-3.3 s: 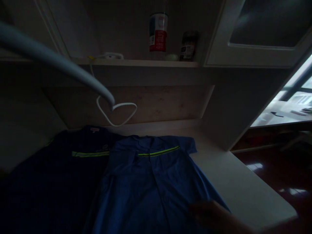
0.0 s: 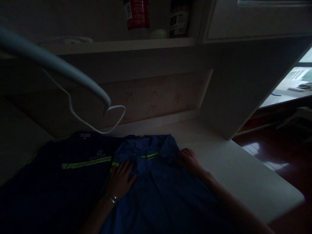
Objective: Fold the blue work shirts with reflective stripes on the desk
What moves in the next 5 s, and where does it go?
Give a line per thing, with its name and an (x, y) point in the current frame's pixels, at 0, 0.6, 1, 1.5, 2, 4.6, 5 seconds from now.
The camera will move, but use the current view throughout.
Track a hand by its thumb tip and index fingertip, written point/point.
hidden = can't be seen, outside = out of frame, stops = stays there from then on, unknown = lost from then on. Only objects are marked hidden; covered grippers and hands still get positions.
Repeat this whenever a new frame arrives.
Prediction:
medium blue work shirt with thin reflective stripe: (154, 189) (151, 178) (150, 167) (154, 167) (158, 189) (167, 174) (157, 158)
left hand: (135, 174)/(134, 164) (128, 143)/(125, 150) (128, 136)/(129, 138) (134, 124)/(133, 126) (144, 166)/(142, 156) (121, 152)/(120, 156) (124, 136)/(120, 133)
right hand: (175, 160)/(175, 157) (156, 131)/(160, 134) (161, 125)/(160, 126) (163, 123)/(164, 120) (170, 147)/(173, 140) (205, 134)/(205, 136) (183, 120)/(184, 116)

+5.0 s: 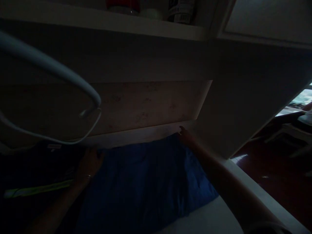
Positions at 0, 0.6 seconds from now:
medium blue work shirt with thin reflective stripe: (144, 182) (159, 171)
left hand: (104, 151)/(100, 146) (153, 185)/(149, 172)
right hand: (178, 132)/(179, 128) (178, 159)/(176, 152)

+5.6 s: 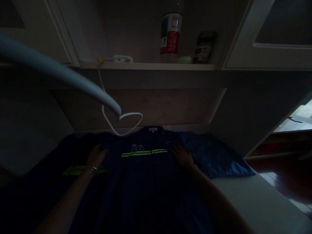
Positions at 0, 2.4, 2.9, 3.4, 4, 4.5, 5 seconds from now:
navy work shirt with reflective stripe: (141, 185) hidden (163, 203) (159, 173) (159, 169) (189, 148) (193, 159)

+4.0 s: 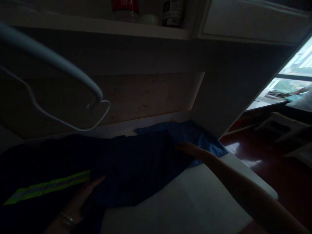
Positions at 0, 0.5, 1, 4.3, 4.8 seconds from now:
navy work shirt with reflective stripe: (139, 168) (172, 138) (177, 148) (195, 145) (195, 145)
navy work shirt with wide reflective stripe and logo: (41, 198) (41, 198) (41, 198) (132, 208) (123, 219)
left hand: (104, 176)/(106, 177) (146, 141)/(146, 140) (145, 156)/(144, 153) unknown
right hand: (174, 147)/(174, 150) (207, 118)/(207, 119) (212, 141)/(210, 137) (191, 143)/(191, 138) (168, 148)/(164, 141)

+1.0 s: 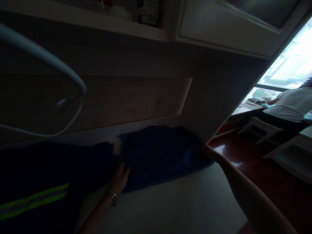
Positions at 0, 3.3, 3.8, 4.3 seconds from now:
navy work shirt with reflective stripe: (163, 156) (176, 158) stops
navy work shirt with wide reflective stripe and logo: (37, 205) (111, 228) outside outside
right hand: (199, 147)/(197, 142) (177, 150)/(178, 145) (153, 157)/(150, 148) (143, 156)/(141, 148)

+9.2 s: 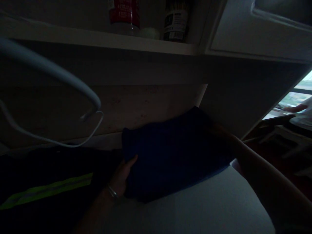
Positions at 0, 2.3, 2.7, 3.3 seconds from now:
navy work shirt with wide reflective stripe and logo: (175, 156) (213, 160) stops
navy work shirt with wide reflective stripe: (49, 198) outside outside outside
left hand: (138, 156)/(137, 154) outside (85, 199)/(82, 186) (88, 200)/(85, 187)
right hand: (202, 126)/(204, 122) (180, 131)/(186, 127) (183, 148)/(185, 150) (167, 146)/(169, 144)

